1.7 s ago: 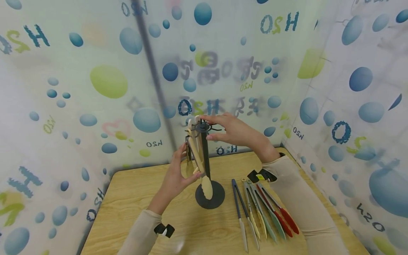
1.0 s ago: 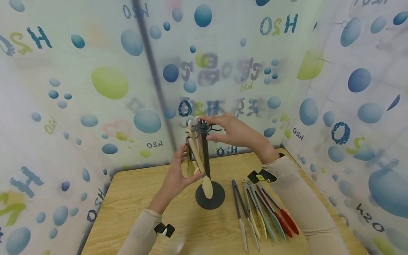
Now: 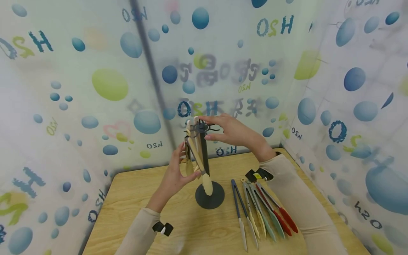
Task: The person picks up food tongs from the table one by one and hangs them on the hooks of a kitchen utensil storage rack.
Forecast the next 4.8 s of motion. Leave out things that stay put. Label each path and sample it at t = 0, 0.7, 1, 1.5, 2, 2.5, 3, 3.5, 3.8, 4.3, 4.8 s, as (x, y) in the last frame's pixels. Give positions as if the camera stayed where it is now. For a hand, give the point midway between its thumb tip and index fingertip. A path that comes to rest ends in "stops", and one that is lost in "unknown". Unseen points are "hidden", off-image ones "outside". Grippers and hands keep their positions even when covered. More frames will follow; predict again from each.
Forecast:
left hand: (188, 158) (188, 156) (187, 155) (183, 137) (193, 124) (199, 125) stops
right hand: (199, 127) (199, 127) (199, 127) (199, 127) (200, 125) (201, 125) (202, 125) (208, 121) (224, 124) (247, 170) (254, 187)

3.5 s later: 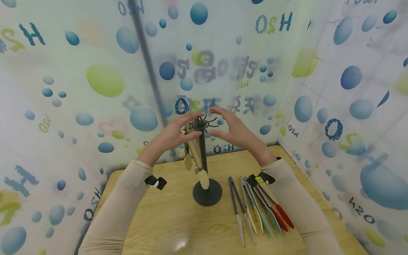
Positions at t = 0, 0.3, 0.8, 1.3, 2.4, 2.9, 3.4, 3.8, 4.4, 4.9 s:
red tongs: (272, 204) (272, 204) (272, 204) (269, 201) (269, 200) (269, 199) (269, 195) (267, 183) (256, 163) (242, 150)
right hand: (207, 119) (223, 121) (244, 167) (252, 184) (252, 184) (253, 183) (255, 176) (255, 164) (244, 144) (230, 133)

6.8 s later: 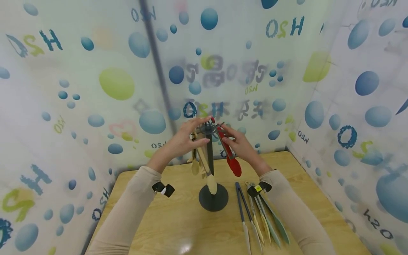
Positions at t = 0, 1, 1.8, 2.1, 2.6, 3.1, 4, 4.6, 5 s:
red tongs: (228, 149) (221, 151) (219, 150) stops
right hand: (218, 131) (215, 134) (214, 134) (213, 134) (216, 133) (234, 136) (253, 180) (256, 193) (256, 195)

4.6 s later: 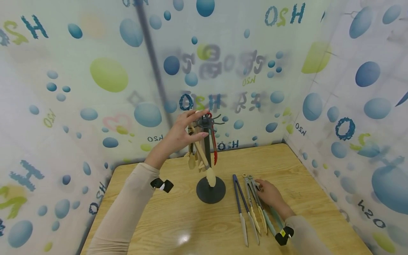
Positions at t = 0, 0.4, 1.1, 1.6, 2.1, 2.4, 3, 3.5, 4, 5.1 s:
pale green tongs: (265, 206) (265, 206) (267, 206) (267, 206) (267, 205) (266, 202) (264, 184) (255, 163) (246, 151) (233, 143)
right hand: (253, 186) (253, 188) (256, 187) (253, 186) (252, 185) (255, 181) (254, 162) (245, 145) (237, 136) (227, 128)

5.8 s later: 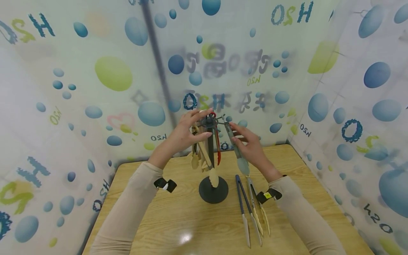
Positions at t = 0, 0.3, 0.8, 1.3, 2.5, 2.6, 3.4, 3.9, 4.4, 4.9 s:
pale green tongs: (236, 147) (234, 147) (230, 148) (227, 148) (223, 148) stops
right hand: (228, 131) (227, 132) (225, 133) (224, 133) (222, 133) (222, 133) (222, 132) (225, 132) (234, 142) (239, 168)

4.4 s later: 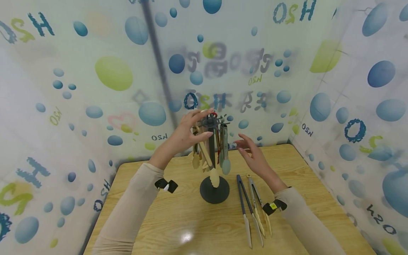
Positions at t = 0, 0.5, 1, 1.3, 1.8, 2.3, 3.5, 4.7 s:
yellow tongs: (259, 208) (259, 208) (259, 208) (260, 207) (260, 208) (260, 208) (254, 159) (241, 152)
right hand: (236, 142) (240, 168) (247, 180) (247, 183) (246, 184) (247, 184) (247, 142) (232, 138)

